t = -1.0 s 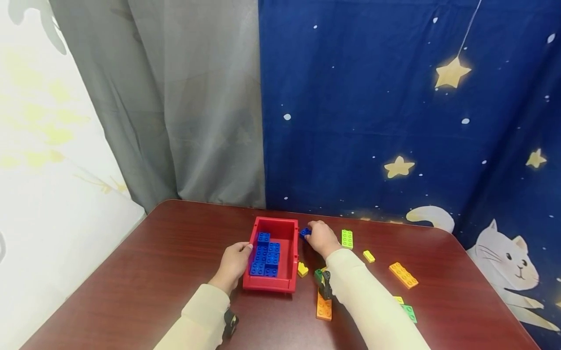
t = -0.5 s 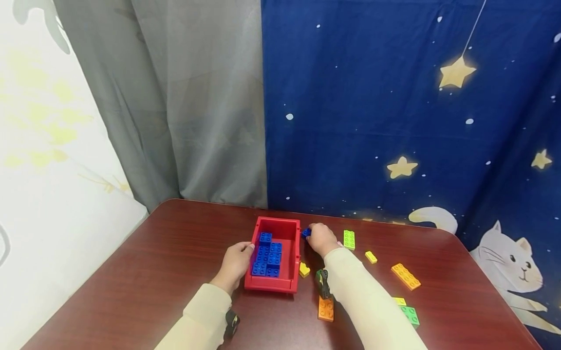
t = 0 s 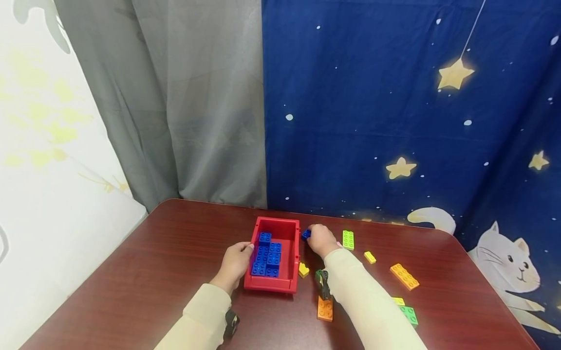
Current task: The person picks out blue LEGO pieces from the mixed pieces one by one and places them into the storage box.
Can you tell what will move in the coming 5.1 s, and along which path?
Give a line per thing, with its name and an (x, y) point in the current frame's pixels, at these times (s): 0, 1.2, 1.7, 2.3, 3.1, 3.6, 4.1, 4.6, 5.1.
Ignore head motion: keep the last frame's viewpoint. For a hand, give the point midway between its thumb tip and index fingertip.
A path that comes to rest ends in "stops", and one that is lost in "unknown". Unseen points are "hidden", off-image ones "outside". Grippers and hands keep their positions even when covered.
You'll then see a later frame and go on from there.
small blue LEGO brick: (306, 234) (309, 223) (306, 213) (284, 224) (278, 232) (276, 234) stops
right hand: (303, 236) (305, 223) (302, 214) (279, 226) (273, 233) (273, 234) (272, 236) stops

